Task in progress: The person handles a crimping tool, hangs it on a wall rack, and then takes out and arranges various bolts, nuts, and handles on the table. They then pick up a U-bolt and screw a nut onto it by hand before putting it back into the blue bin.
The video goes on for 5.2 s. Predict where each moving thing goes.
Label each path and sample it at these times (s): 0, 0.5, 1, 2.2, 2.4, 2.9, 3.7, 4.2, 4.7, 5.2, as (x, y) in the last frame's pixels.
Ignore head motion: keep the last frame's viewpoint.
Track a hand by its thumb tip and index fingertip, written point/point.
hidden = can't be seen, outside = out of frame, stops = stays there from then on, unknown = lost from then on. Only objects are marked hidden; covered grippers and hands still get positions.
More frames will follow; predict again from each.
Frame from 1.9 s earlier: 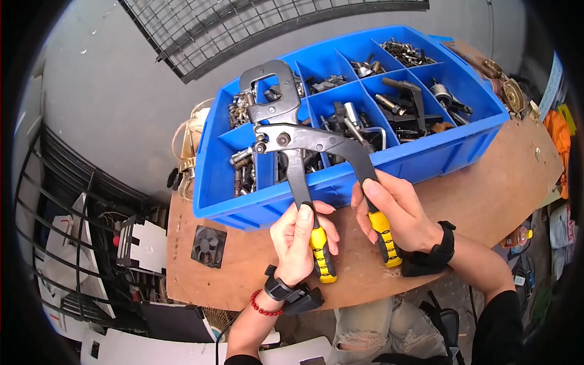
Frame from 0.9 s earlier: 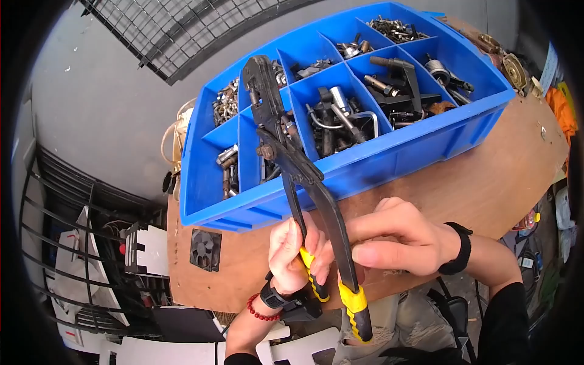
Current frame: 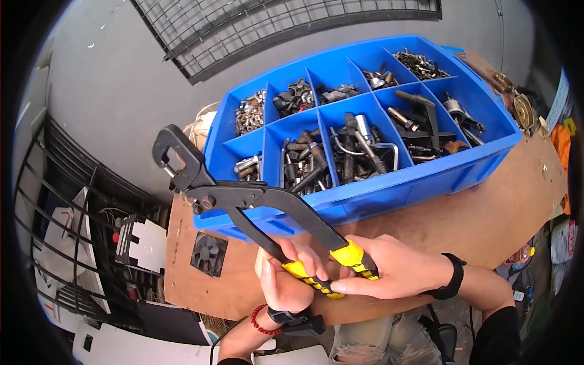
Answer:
black crimping tool with yellow grips: (239, 196) (262, 165) (267, 161) (286, 174) (278, 188) (355, 132) (328, 172) (339, 193) (325, 194) (300, 196)
left hand: (260, 262)/(290, 256) (286, 271)/(307, 239) (315, 246)/(313, 230) (320, 231)/(317, 234) (322, 240)/(316, 240) (348, 244)/(338, 261) (289, 226)/(282, 246) (281, 227)/(269, 241) (281, 225)/(272, 241) (281, 220)/(269, 239)
right hand: (338, 285)/(341, 260) (363, 296)/(318, 275) (372, 278)/(317, 275) (345, 254)/(341, 248) (347, 249)/(367, 255) (361, 222)/(385, 232) (377, 228)/(401, 245) (385, 219)/(415, 232) (386, 215)/(407, 227) (391, 215)/(407, 223)

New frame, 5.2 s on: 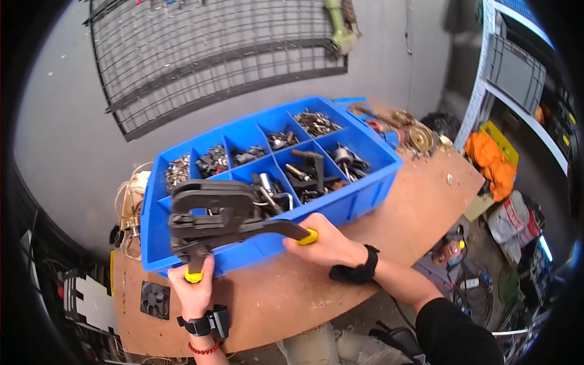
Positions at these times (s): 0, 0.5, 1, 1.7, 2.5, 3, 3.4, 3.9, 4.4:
black crimping tool with yellow grips: (222, 238) (218, 238) (219, 233) (232, 205) (232, 196) stops
left hand: (210, 258)/(204, 275) (210, 257)/(204, 276) (212, 256)/(204, 278) (252, 264)/(244, 286) (260, 271)/(251, 290) stops
right hand: (289, 243)/(304, 247) (285, 243)/(306, 250) (285, 244)/(306, 250) (279, 254)/(299, 260) (274, 263)/(294, 263) stops

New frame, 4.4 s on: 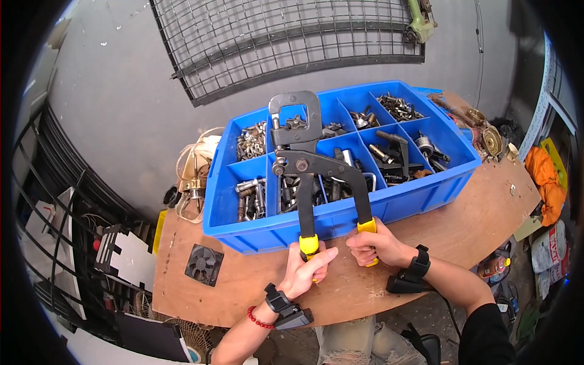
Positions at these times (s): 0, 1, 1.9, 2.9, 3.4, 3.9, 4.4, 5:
right hand: (350, 242)/(372, 246) (360, 212)/(371, 248) (361, 211)/(371, 248) (360, 214)/(371, 248) (358, 216)/(372, 248) unknown

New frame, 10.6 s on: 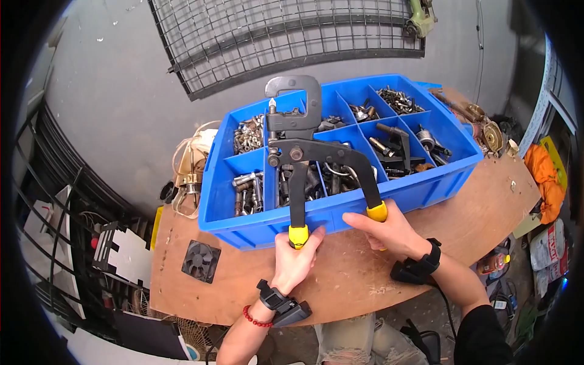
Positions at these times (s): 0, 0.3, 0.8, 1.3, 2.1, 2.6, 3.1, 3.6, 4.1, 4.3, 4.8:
black crimping tool with yellow grips: (311, 151) (309, 149) (312, 153) (391, 176) (397, 184) (369, 224) (359, 178) (359, 184) (357, 202) (357, 195) (358, 192)
left hand: (322, 229)/(315, 251) (321, 229)/(316, 250) (321, 235)/(314, 253) (340, 259)/(326, 269) (338, 263)/(333, 263) (327, 269)/(311, 276) (331, 252)/(316, 265) (325, 252)/(314, 268) (326, 257)/(316, 274) (327, 256)/(316, 272) (326, 256)/(315, 269)
right hand: (348, 217)/(371, 232) (346, 220)/(367, 230) (360, 225)/(377, 232) (414, 250)/(432, 256) (420, 256)/(434, 266) (407, 250)/(423, 253) (407, 238)/(420, 241) (409, 242)/(422, 245) stops

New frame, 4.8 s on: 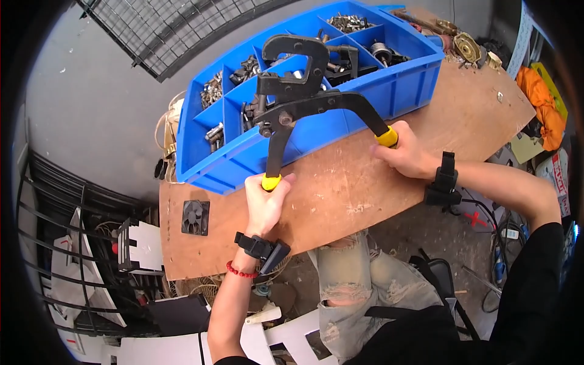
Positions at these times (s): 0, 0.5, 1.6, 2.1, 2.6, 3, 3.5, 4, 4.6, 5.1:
black crimping tool with yellow grips: (303, 109) (304, 112) (298, 87) stops
left hand: (290, 179)/(283, 194) (290, 180)/(281, 196) (287, 168)/(284, 182) (287, 169)/(284, 182) (293, 173)/(292, 187) stops
right hand: (371, 150)/(389, 155) (373, 151)/(390, 154) (369, 140)/(380, 145) stops

